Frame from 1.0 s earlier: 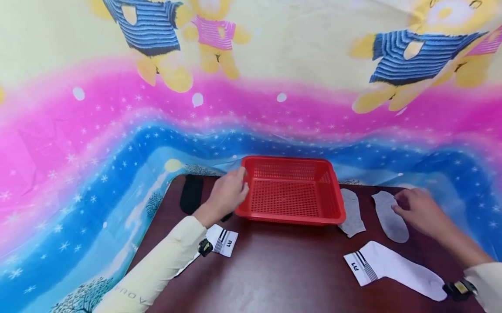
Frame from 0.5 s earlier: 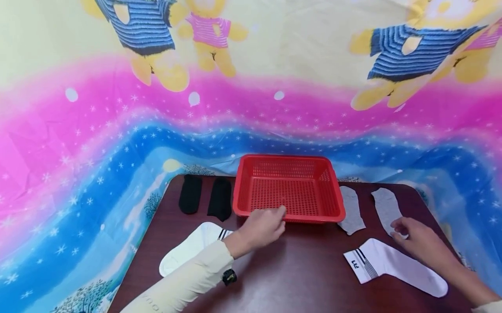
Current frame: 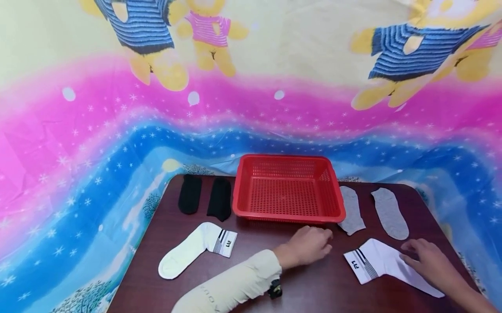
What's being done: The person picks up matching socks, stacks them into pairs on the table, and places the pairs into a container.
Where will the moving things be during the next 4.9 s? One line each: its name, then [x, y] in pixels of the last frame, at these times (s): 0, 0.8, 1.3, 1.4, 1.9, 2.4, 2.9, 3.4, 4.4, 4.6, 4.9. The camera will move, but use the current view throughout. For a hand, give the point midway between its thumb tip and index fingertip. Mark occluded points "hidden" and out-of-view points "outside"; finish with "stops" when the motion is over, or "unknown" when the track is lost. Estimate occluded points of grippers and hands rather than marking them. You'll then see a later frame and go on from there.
white sock with black stripes: [393, 263] [393, 263] [393, 263] [390, 262] [390, 262] [373, 257] [362, 256] [347, 255] [315, 249] [312, 248] [307, 248]
left hand: [334, 245] [362, 260] [359, 261] [359, 263] [360, 258] [342, 252] [328, 254] [310, 251] [280, 243] [277, 243] [273, 244]
right hand: [406, 255] [406, 262] [410, 263] [410, 263] [410, 262] [395, 257] [380, 253] [363, 250] [332, 245] [329, 243] [325, 244]

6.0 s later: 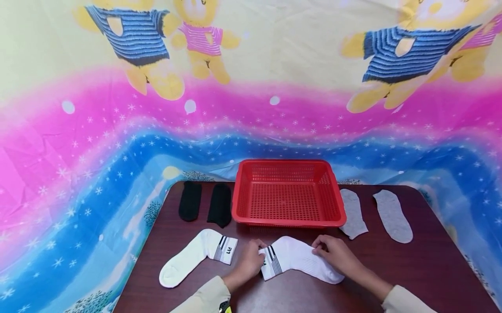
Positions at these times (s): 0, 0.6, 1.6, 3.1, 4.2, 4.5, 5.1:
left hand: [267, 254] [265, 254] [279, 267] [273, 269] [272, 270] [272, 271] [271, 263]
right hand: [316, 251] [317, 256] [321, 281] [328, 275] [334, 271] stops

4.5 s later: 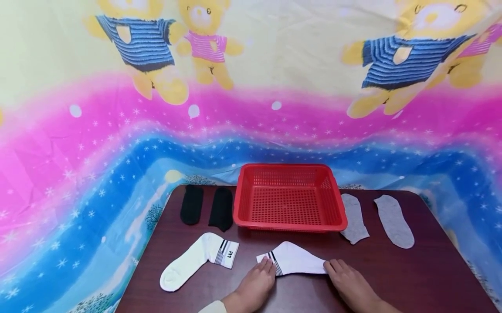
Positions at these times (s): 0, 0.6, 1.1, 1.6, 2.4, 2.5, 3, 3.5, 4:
white sock with black stripes: [299, 259] [303, 259] [307, 263] [307, 269] [299, 264] [298, 263] stops
left hand: [273, 275] [273, 267] [278, 264] [278, 260] [270, 248] [270, 247] [271, 244] [266, 248] [265, 250]
right hand: [334, 270] [336, 273] [339, 267] [343, 268] [332, 253] [331, 253] [330, 250] stops

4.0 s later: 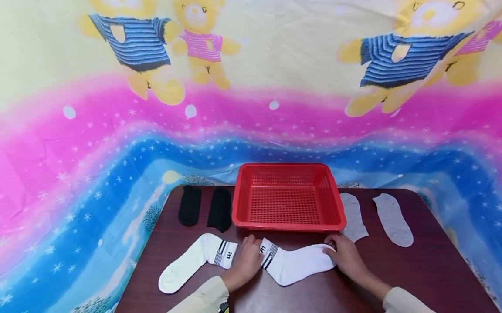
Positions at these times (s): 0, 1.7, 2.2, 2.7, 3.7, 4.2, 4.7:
white sock with black stripes: [294, 264] [320, 251] stops
white sock with black stripes: [195, 256] [195, 256] [197, 256] [197, 255] [230, 250] [258, 256] [283, 268]
left hand: [264, 250] [173, 273] [170, 278] [172, 275] [202, 257] [227, 257] [251, 267]
right hand: [327, 249] [229, 250] [230, 250] [227, 251] [266, 253] [296, 264] [323, 282]

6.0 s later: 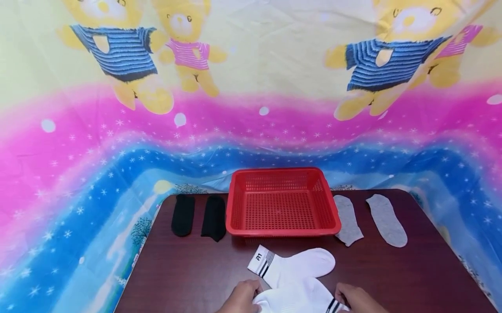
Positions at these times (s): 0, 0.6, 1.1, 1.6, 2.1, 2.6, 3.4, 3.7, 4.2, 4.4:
white sock with black stripes: [296, 297] [296, 298] [298, 297] [297, 297] [299, 293] [299, 285] [305, 301] stops
left hand: [264, 305] [270, 305] outside outside outside [268, 285] [269, 294] stops
right hand: [341, 308] outside [330, 312] outside outside [344, 282] [339, 281] [336, 281] stops

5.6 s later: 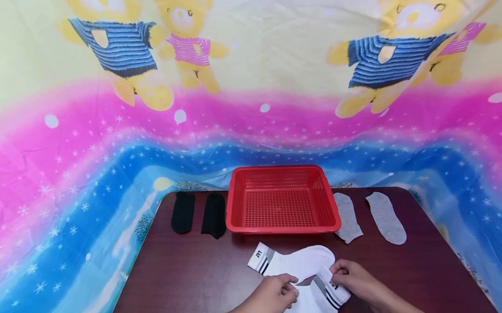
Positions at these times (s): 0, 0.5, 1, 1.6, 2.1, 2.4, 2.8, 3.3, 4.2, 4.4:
white sock with black stripes: [309, 299] [313, 300] [307, 300] [282, 285] [293, 284] [288, 272] [287, 262] [289, 261] [291, 264] [292, 265]
left hand: [303, 290] [318, 284] [311, 285] [285, 265] [283, 259] [270, 246] [258, 242] [256, 252] [258, 259] [257, 262]
right hand: [335, 280] [320, 276] [305, 268] [308, 271] [306, 260] [313, 265] [326, 258] [325, 250] stops

